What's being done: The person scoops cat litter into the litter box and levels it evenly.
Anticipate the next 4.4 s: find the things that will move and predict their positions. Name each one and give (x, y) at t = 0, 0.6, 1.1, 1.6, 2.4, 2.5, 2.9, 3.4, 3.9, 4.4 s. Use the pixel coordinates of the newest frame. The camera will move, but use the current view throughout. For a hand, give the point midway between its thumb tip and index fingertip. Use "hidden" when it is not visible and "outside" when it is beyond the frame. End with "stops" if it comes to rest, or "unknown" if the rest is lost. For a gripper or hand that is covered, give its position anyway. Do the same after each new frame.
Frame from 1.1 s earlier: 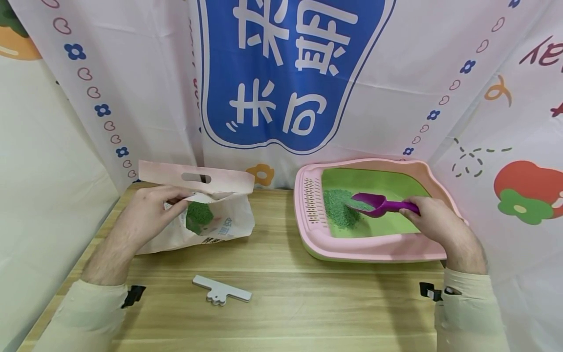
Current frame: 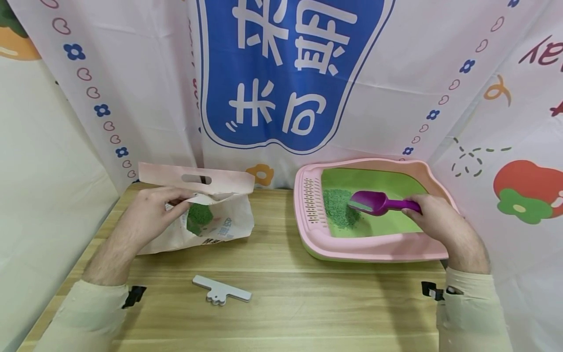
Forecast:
purple plastic scoop: (380, 203) (380, 203) (380, 203) (380, 203) (379, 203) (379, 203) (378, 204) (375, 204) (368, 201) (360, 207)
left hand: (186, 200) (189, 203) (203, 208) (220, 215) (266, 224) (270, 225) (289, 235) (310, 243) (319, 244) (318, 244)
right hand: (395, 210) (395, 209) (396, 210) (396, 211) (393, 210) (394, 210) (392, 211) (390, 212) (384, 208) (375, 210)

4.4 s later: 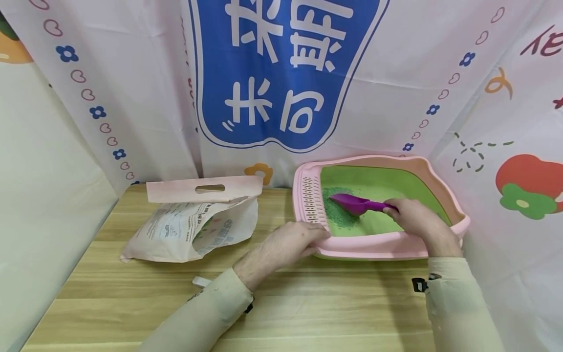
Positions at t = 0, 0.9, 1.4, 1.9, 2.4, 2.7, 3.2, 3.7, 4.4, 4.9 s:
purple plastic scoop: (360, 205) (363, 201) (359, 202) (364, 211) (355, 217) (356, 218) (354, 204) (362, 201) (363, 200) (371, 195)
right hand: (375, 208) (383, 206) (377, 215) (389, 219) (379, 223) (381, 220) (372, 220) (379, 216) (379, 217) (385, 212)

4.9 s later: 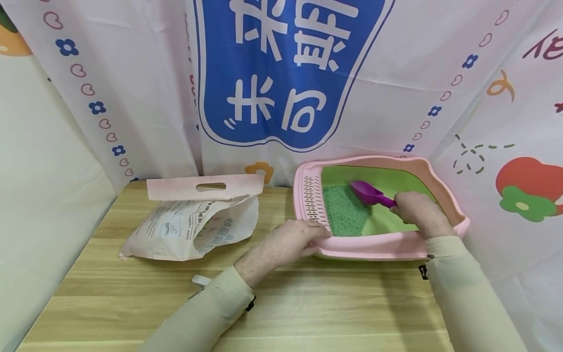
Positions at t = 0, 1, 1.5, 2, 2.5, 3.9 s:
purple plastic scoop: (372, 196) (375, 204) (370, 207) (356, 211) (360, 220) (346, 200)
right hand: (386, 212) (393, 221) (395, 218) (381, 220) (387, 224) (364, 211)

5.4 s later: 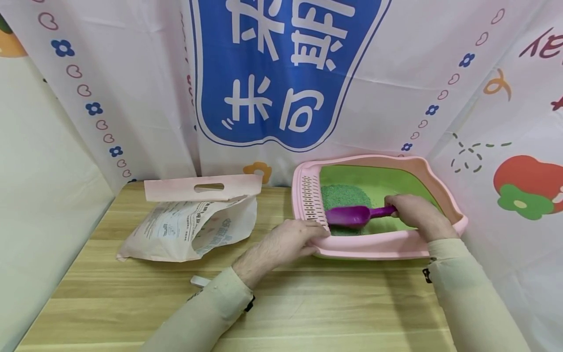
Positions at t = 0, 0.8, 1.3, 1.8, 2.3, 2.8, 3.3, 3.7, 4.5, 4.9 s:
purple plastic scoop: (357, 216) (367, 210) (374, 203) (374, 201) (361, 203) (348, 205) (343, 208) (343, 205) (359, 199) (356, 199)
right hand: (383, 214) (392, 221) (395, 219) (390, 219) (379, 219) (367, 220) (359, 223) (358, 221) (372, 216) (369, 216)

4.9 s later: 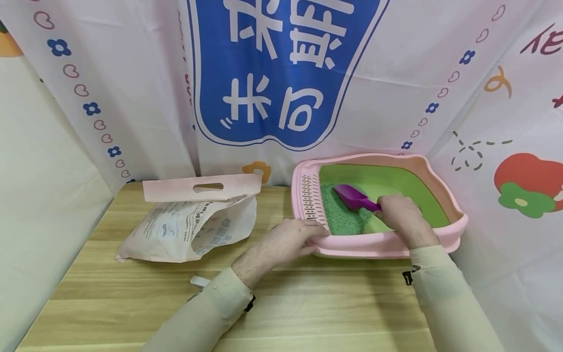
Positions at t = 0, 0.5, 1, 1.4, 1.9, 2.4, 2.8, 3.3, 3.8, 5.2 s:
purple plastic scoop: (356, 198) (361, 209) (358, 196) (359, 181) (350, 179) (338, 181) (327, 182) (314, 182) (294, 183) (273, 214)
right hand: (369, 215) (384, 223) (376, 212) (375, 195) (364, 194) (352, 197) (341, 197) (326, 195) (307, 198) (276, 226)

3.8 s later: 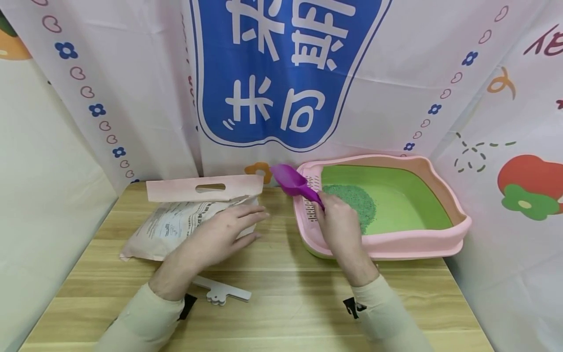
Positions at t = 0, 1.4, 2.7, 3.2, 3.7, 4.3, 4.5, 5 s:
purple plastic scoop: (296, 184) (275, 215) (271, 222) stops
left hand: (257, 225) (227, 213) (226, 216) (220, 217) (203, 223) (207, 249) (207, 255) (205, 249)
right hand: (308, 199) (277, 226) (273, 250) (260, 239) (258, 232) stops

